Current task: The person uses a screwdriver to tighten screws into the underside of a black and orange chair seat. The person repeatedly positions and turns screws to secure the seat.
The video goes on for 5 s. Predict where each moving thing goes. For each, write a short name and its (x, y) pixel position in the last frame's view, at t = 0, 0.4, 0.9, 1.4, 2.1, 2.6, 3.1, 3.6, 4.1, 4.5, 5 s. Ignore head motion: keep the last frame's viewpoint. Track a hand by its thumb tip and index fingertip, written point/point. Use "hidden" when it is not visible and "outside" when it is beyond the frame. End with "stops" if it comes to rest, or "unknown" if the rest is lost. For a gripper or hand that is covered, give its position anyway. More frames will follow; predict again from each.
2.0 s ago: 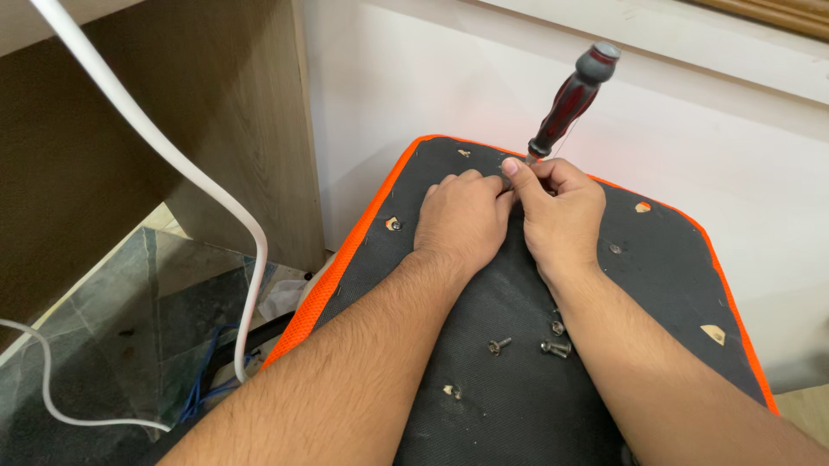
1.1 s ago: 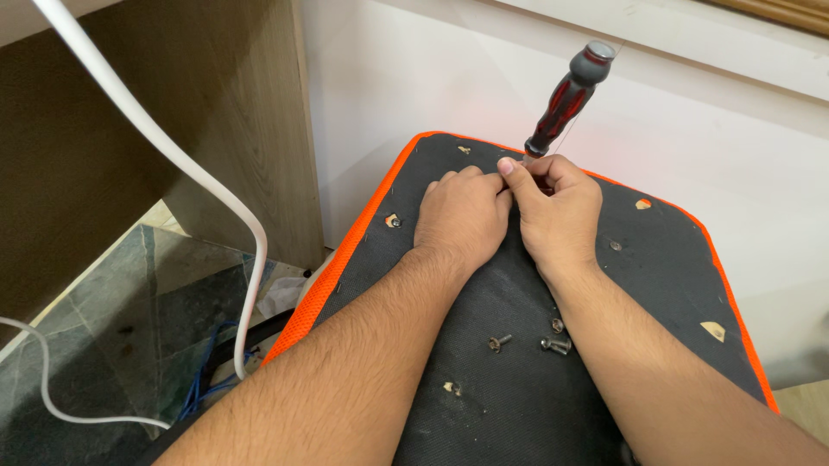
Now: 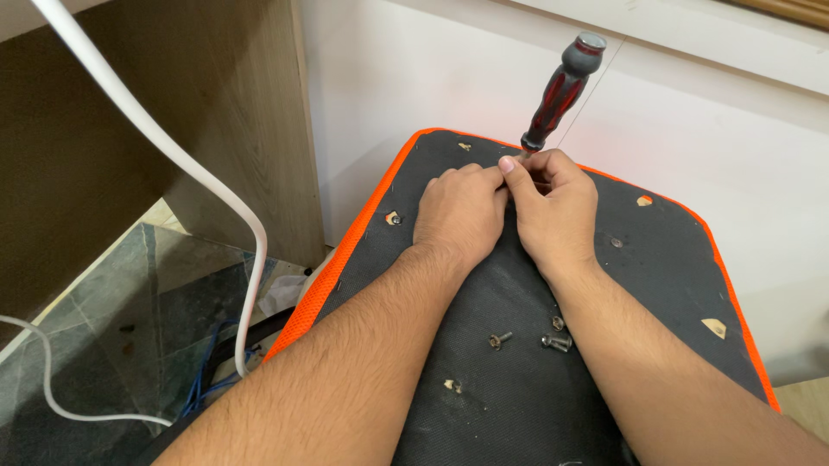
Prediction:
red and black screwdriver: (557, 97) (561, 99) (545, 92) (559, 101) (560, 96) (569, 110) (573, 103) (555, 98) (561, 100) (565, 105) (551, 101)
right hand: (508, 162)/(510, 167) (510, 157)/(514, 173) (511, 159)/(505, 161) (507, 161)/(511, 171) (511, 157)/(510, 161) (513, 160)/(518, 177) (516, 160)/(510, 169) (515, 159)/(508, 172) (514, 158)/(511, 179) (515, 159)/(517, 176) (526, 146)/(521, 146)

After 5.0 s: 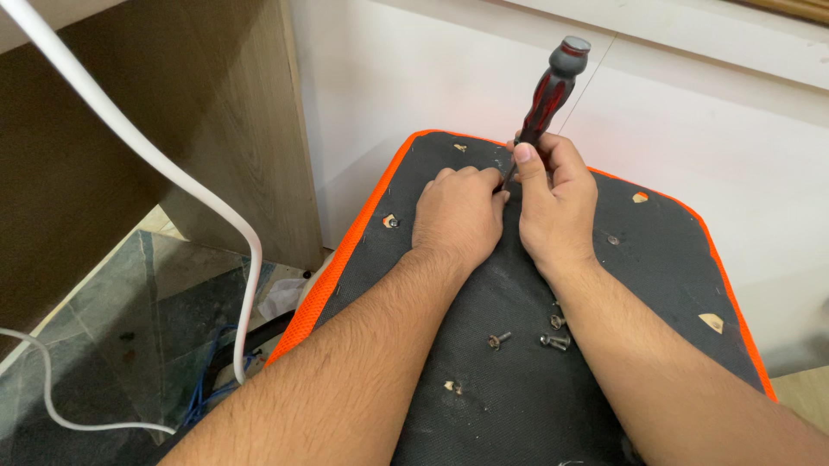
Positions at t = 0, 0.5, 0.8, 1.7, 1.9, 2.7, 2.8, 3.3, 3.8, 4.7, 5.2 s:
red and black screwdriver: (547, 102) (557, 103) (559, 107) (549, 107) (543, 104) (549, 111) (549, 111) (559, 113) (568, 114) outside (778, 187)
left hand: (505, 196)/(494, 194) (505, 198)/(496, 194) (506, 197)/(497, 196) (507, 194)/(495, 198) (506, 193)/(495, 196) (498, 204)/(497, 186) (503, 198)/(499, 188) (504, 196)/(499, 191) (505, 208)/(498, 193) (621, 329)/(594, 271) (577, 320)/(568, 276)
right hand: (522, 147)/(518, 148) (520, 146)/(528, 144) (521, 148)/(526, 135) (512, 147)/(516, 140) (511, 147)/(511, 136) (506, 148)/(512, 142) (509, 148)/(507, 146) (522, 144)/(515, 139) (522, 149)/(526, 147) outside (764, 187)/(744, 176)

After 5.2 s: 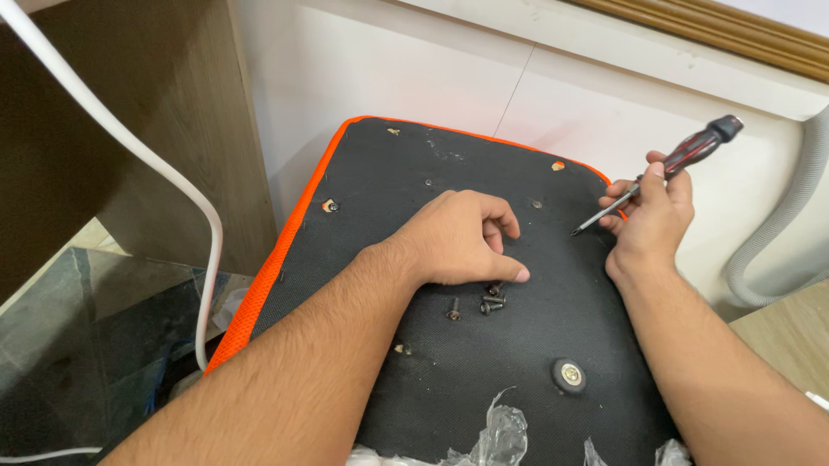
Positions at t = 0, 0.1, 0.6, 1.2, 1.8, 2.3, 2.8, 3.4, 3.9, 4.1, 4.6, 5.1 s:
red and black screwdriver: (671, 164) (653, 158) (648, 162) (734, 202) (697, 163) (743, 170) (768, 176) (763, 160) (744, 161) (736, 157) (722, 143) (746, 153)
dark metal screw: (494, 289) hidden hidden hidden (525, 233) (582, 227) hidden hidden hidden hidden hidden hidden
left hand: (514, 279)/(506, 244) (511, 292)/(503, 255) (497, 284)/(479, 263) (501, 251)/(501, 222) (538, 237)/(533, 221) (582, 232)/(589, 223) (622, 252)/(630, 254) (628, 259)/(633, 231) (634, 259)/(634, 231) (635, 262)/(631, 240) (639, 262)/(641, 254) (631, 252)/(639, 254)
right hand: (660, 164)/(647, 157) (640, 162)/(628, 154) (636, 162)/(623, 158) (783, 179)/(722, 183) (750, 169)/(674, 193) (812, 157)/(732, 173) outside/(747, 180) (778, 167)/(739, 153) (760, 169)/(719, 163) (747, 167)/(709, 164) (683, 156)/(705, 154) (700, 155)/(732, 160)

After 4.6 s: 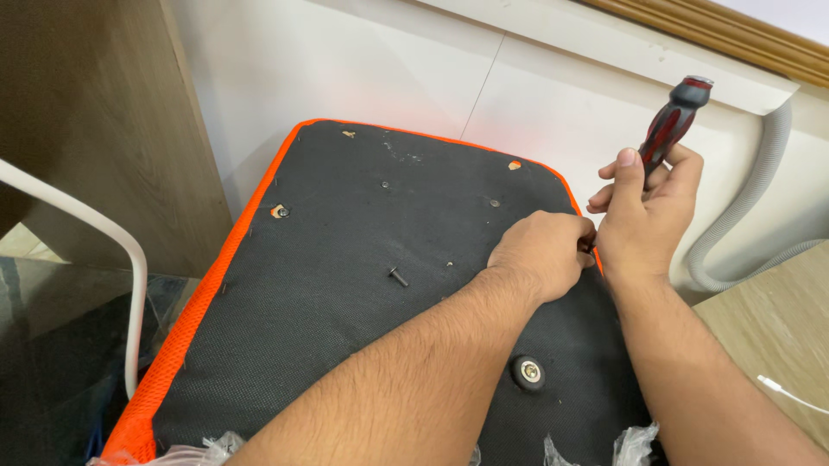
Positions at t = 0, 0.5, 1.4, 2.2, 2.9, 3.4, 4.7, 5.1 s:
red and black screwdriver: (662, 140) (684, 151) (681, 147) (681, 147) (685, 149) (695, 148) (702, 152) (689, 147)
left hand: (587, 258)/(589, 250) (580, 248)/(588, 250) (583, 253)/(588, 252) (579, 253)/(585, 258) (577, 252)/(588, 253) (591, 254)/(590, 252) (629, 229)/(623, 225) (632, 224)/(625, 223)
right hand: (627, 153)/(647, 151) (642, 152)/(671, 156) (661, 147)/(656, 161) (646, 163)/(654, 162) (681, 169)/(650, 170) (677, 154)/(671, 154) (667, 145)/(661, 153) (645, 162)/(662, 148)

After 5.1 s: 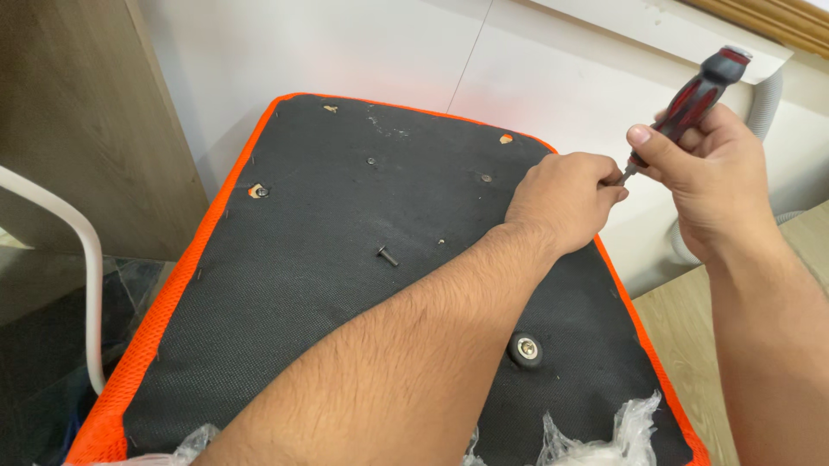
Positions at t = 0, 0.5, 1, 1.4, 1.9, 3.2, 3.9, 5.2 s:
red and black screwdriver: (683, 113) (680, 113) (685, 116) (679, 119) (657, 118) (664, 127) (658, 128) (655, 131)
left hand: (623, 194)/(615, 193) (631, 184)/(623, 197) (626, 189)/(618, 193) (613, 212)/(605, 208) (607, 206)/(597, 216) (586, 233)/(584, 221) (576, 238)/(579, 224) (577, 237)/(585, 212)
right hand: (638, 129)/(656, 114) (668, 128)/(657, 121) (646, 126)/(666, 122) (639, 128)/(658, 130) (638, 145)/(632, 141) (643, 157)/(620, 149) (625, 154)/(633, 154) (613, 156)/(634, 163)

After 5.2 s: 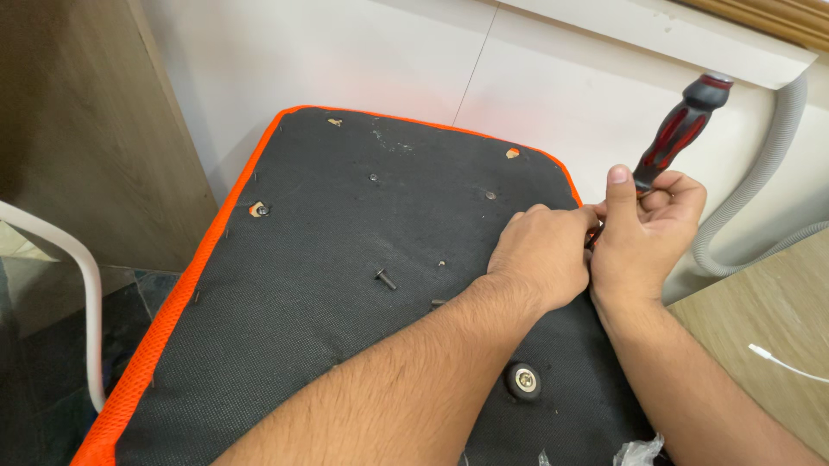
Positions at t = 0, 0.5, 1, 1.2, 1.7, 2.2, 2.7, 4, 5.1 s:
red and black screwdriver: (670, 142) (699, 159) (704, 162) (682, 147) (685, 149) (686, 157) (701, 160) (684, 156) (663, 154)
left hand: (587, 252)/(596, 225) (590, 256)/(596, 231) (589, 244)/(594, 237) (580, 252)/(601, 237) (576, 250)/(589, 228) (573, 247)/(588, 224) (606, 239)/(596, 239) (607, 237)/(592, 248) (561, 206)/(554, 191)
right hand: (625, 168)/(648, 175) (663, 169)/(646, 167) (668, 174)/(641, 168) (657, 172)/(637, 166) (647, 181)/(640, 168) (614, 208)/(623, 207) (611, 212)/(620, 221) (612, 209)/(619, 217) (638, 180)/(619, 181)

